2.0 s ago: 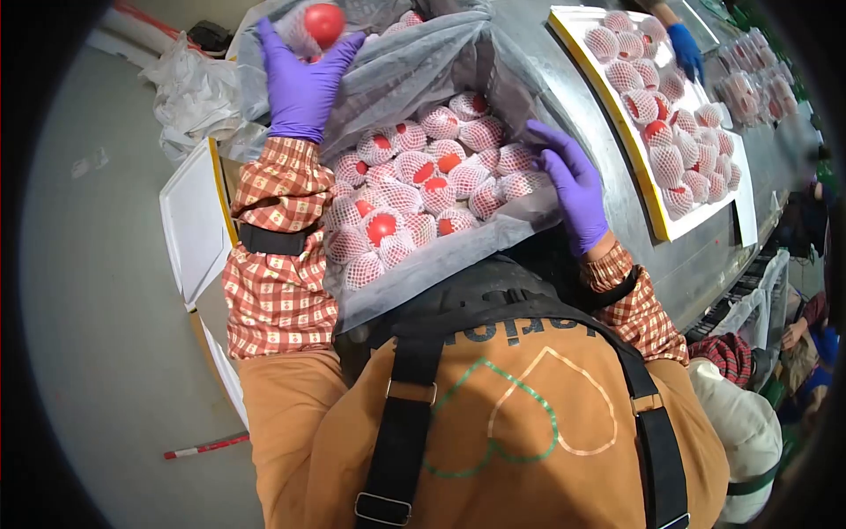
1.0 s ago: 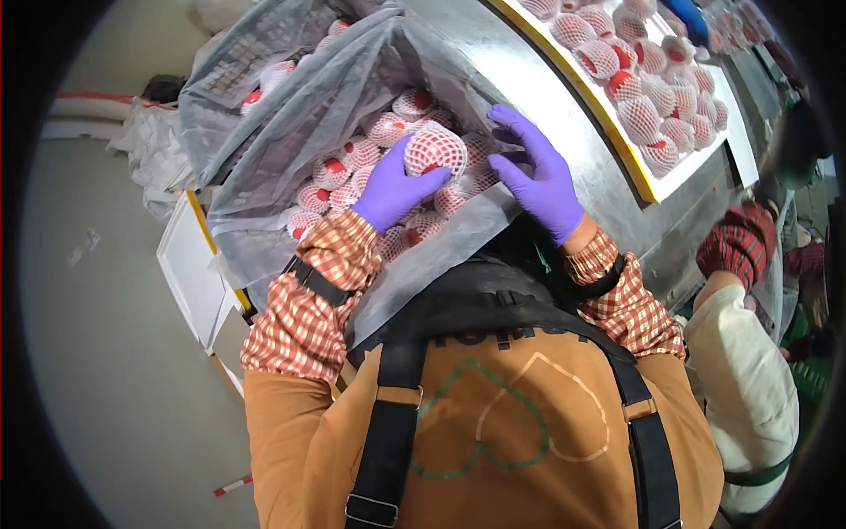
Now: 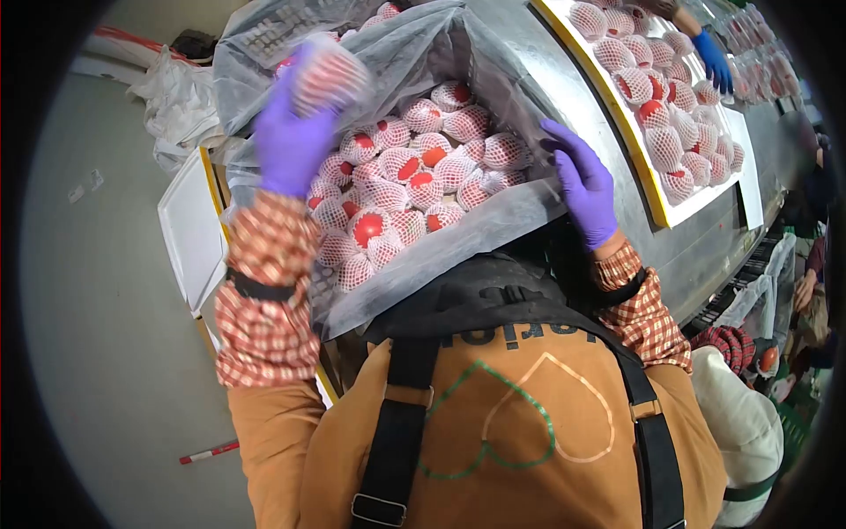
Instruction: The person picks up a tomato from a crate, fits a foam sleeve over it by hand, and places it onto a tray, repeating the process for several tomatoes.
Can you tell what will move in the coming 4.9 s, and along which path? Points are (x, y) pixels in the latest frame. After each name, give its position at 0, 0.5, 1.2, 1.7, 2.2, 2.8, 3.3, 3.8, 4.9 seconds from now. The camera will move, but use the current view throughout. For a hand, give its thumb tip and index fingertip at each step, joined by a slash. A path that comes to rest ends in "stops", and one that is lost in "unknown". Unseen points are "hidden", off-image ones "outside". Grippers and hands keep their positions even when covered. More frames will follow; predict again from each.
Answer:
tomato in foam net: (326, 77) (322, 44) stops
red tomato: (506, 151) (509, 145) (469, 144) (415, 184) (409, 188) (427, 190) (472, 170) (523, 177) (662, 89)
white foam net sleeve: (506, 151) (509, 145) (469, 142) (424, 159) (489, 183) (512, 151) (504, 139) (532, 149) (660, 87)
left hand: (345, 95)/(304, 57) (504, 159)/(503, 122) (462, 132)/(478, 134) (446, 195)/(409, 156) (361, 160)/(422, 156) (461, 218)/(420, 159) (459, 209)/(441, 140) (482, 174)/(502, 161) (435, 200)/(424, 174)
right hand: (557, 157)/(550, 127) (560, 165)/(552, 136) (471, 183)/(494, 108) (449, 164)/(434, 137) (550, 157)/(508, 145) (533, 165)/(520, 136) (479, 200)/(481, 146) (583, 182)/(532, 143) (669, 92)/(661, 83)

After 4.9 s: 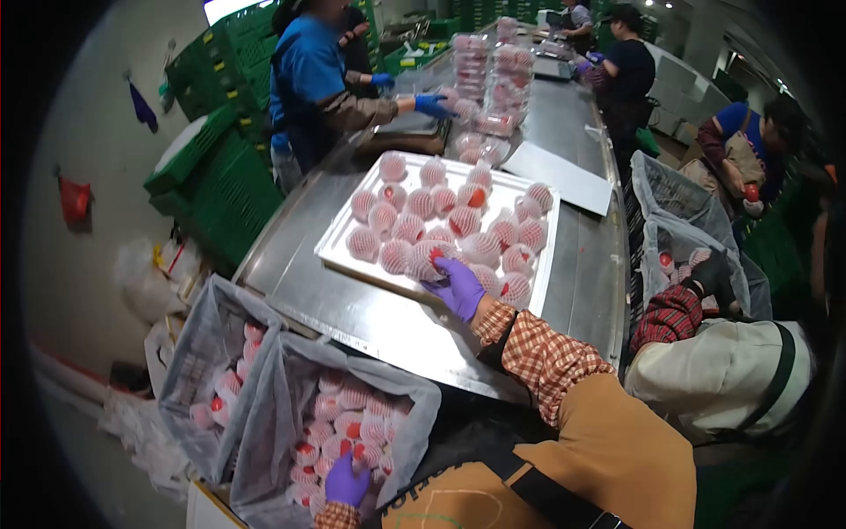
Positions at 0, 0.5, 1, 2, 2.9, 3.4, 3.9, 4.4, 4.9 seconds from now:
red tomato: (431, 261) (477, 286) stops
white foam net sleeve: (428, 261) (477, 286) stops
red tomato: hidden hidden hidden hidden (319, 488) (329, 487) (320, 492) (325, 488) (214, 374)
white foam net sleeve: hidden hidden hidden hidden (320, 479) (315, 479) (353, 464) (334, 470) (219, 379)
left hand: (369, 467)/(351, 453) (361, 497)/(348, 495) (370, 501)/(356, 500) (363, 501)/(354, 495) (334, 497)/(301, 480) (357, 494)/(290, 489) (302, 506)/(303, 475) (346, 493)/(305, 467) (206, 382)/(200, 382)
right hand: (436, 257)/(429, 253) (368, 417)/(349, 406) (373, 441)/(361, 432) (378, 452)/(366, 443) (359, 469)/(337, 446) (329, 469)/(318, 469) (349, 450)/(346, 452) (351, 474)/(337, 469) (368, 459)/(351, 459)

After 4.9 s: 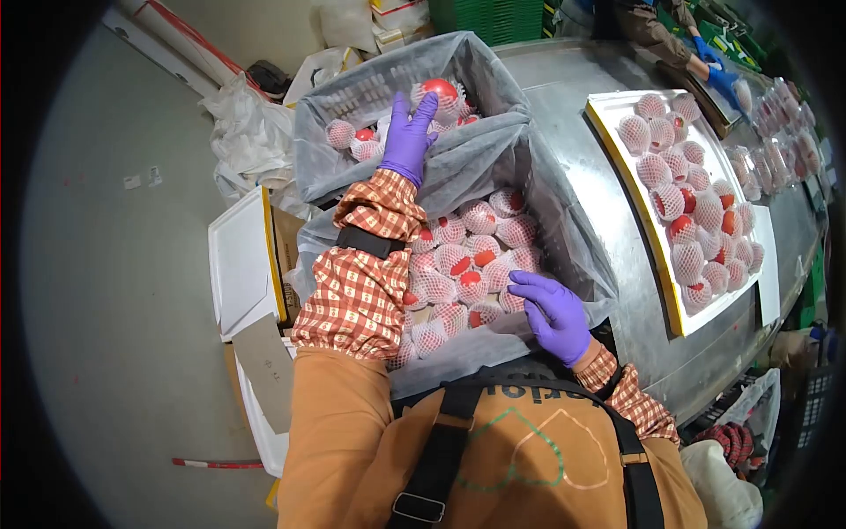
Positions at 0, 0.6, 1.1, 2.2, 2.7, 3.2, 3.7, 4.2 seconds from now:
tomato in foam net: (424, 235) (424, 235) (422, 236) (468, 245) (477, 275) (474, 284) (362, 128) (399, 129)
left hand: (430, 95)/(403, 94) (426, 265)/(404, 245) (429, 244)/(404, 233) (479, 274)/(449, 233) (488, 300)/(469, 254) (483, 310)/(469, 256) (356, 141)/(316, 129) (462, 271)/(445, 244)
right hand: (529, 304)/(516, 289) (521, 303)/(507, 290) (526, 304)/(511, 290) (525, 276)/(516, 254) (511, 282)/(502, 255) (515, 300)/(499, 269) (530, 311)/(516, 288) (527, 311)/(509, 293)

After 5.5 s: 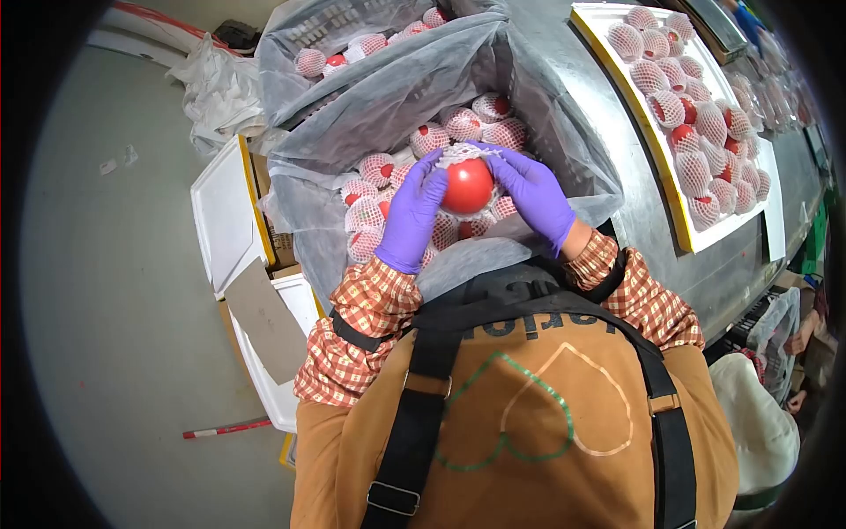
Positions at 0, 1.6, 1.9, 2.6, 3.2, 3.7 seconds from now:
red tomato: (465, 185) (420, 164) (399, 146) (475, 182) (555, 217) (599, 207)
white foam net sleeve: (465, 156) (504, 167) (481, 175) (581, 254) (617, 188) (622, 177)
left hand: (441, 173)/(440, 158) (363, 156)/(440, 134) (449, 169)/(403, 129) (410, 145)/(470, 155) (492, 195)/(501, 180) (498, 149)/(514, 138)
right hand: (487, 164)/(474, 150) (566, 169)/(520, 138) (521, 222)/(520, 190) (565, 247)/(526, 209) (543, 222)/(545, 184) (573, 225)/(569, 155)

